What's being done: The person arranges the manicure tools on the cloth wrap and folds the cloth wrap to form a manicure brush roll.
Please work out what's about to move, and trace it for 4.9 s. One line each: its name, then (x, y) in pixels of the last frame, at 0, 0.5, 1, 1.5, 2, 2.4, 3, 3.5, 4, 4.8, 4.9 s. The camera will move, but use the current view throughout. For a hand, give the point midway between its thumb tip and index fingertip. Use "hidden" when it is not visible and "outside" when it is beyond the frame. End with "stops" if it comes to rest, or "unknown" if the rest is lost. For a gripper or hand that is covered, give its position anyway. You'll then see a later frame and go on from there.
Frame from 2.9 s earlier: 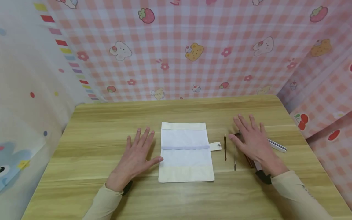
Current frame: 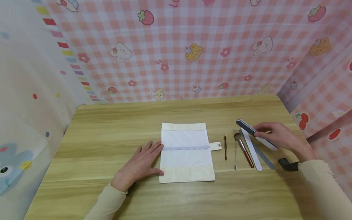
navy and white nail buffer: (256, 134) (238, 137) (220, 135) (204, 128) (190, 123) (180, 122) (172, 122) (170, 124) (169, 127) (166, 137) (166, 137)
right hand: (249, 131) (237, 129) (221, 124) (206, 118) (192, 115) (182, 114) (175, 113) (173, 115) (172, 119) (170, 121) (170, 122)

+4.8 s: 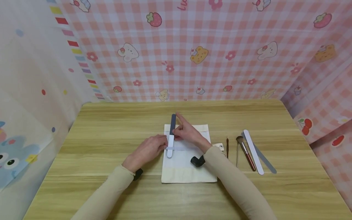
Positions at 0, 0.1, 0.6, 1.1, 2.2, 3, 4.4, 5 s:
navy and white nail buffer: (172, 135) (172, 136) (171, 141) (171, 144) (171, 147) (170, 151) (171, 157) (171, 157)
left hand: (166, 145) (166, 145) (166, 145) (166, 145) (164, 166) (164, 165) (173, 145) (177, 145)
right hand: (174, 121) (173, 122) (173, 126) (172, 131) (172, 131) (171, 137) (213, 126) (240, 128)

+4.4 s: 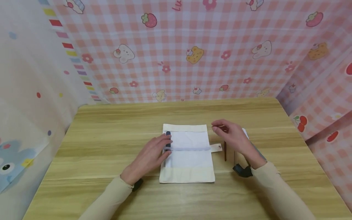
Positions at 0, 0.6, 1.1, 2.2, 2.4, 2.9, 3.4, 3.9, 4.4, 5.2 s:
white nail file: (246, 136) (246, 136) (246, 136) (255, 151) (257, 149) (255, 142) (239, 132) (216, 123) (198, 123) (184, 124)
right hand: (210, 125) (237, 127) (244, 132) (244, 136) (246, 134) (245, 124) (230, 117) (213, 112) (198, 111) (186, 111)

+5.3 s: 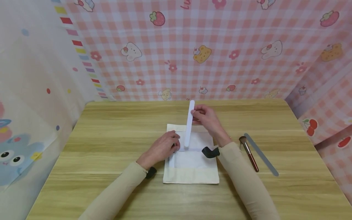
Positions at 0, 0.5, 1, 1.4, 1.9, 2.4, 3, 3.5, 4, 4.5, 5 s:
white nail file: (189, 124) (186, 125) (184, 129) (184, 134) (184, 136) (184, 140) (183, 147) (183, 150) (183, 152) (184, 159) (184, 159)
right hand: (191, 111) (187, 112) (185, 117) (185, 117) (185, 118) (184, 123) (184, 128) (182, 130) (182, 132) (185, 130) (198, 129)

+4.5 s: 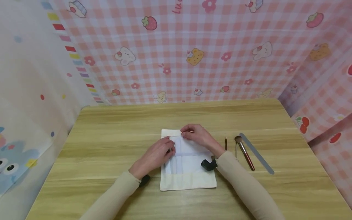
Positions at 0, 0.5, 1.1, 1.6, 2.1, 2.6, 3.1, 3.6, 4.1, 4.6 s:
gray nail file: (256, 153) (256, 153) (256, 153) (256, 153) (256, 153) (257, 154) (257, 154) (260, 152) (260, 143) (252, 136)
left hand: (173, 151) (177, 153) (180, 155) stops
right hand: (181, 132) (193, 130) (221, 131) (241, 133) (247, 139) (245, 144) (246, 145) (250, 140) (254, 132) (249, 125)

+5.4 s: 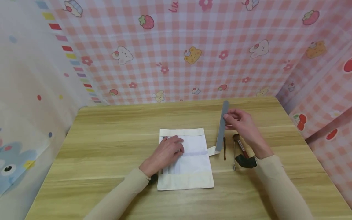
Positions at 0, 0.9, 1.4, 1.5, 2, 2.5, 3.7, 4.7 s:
gray nail file: (222, 126) (198, 122) (191, 126) (190, 127) (188, 131) (186, 137) (186, 152) (186, 158)
right hand: (221, 115) (199, 112) (192, 116) (192, 117) (189, 120) (186, 120) (185, 132) (188, 132)

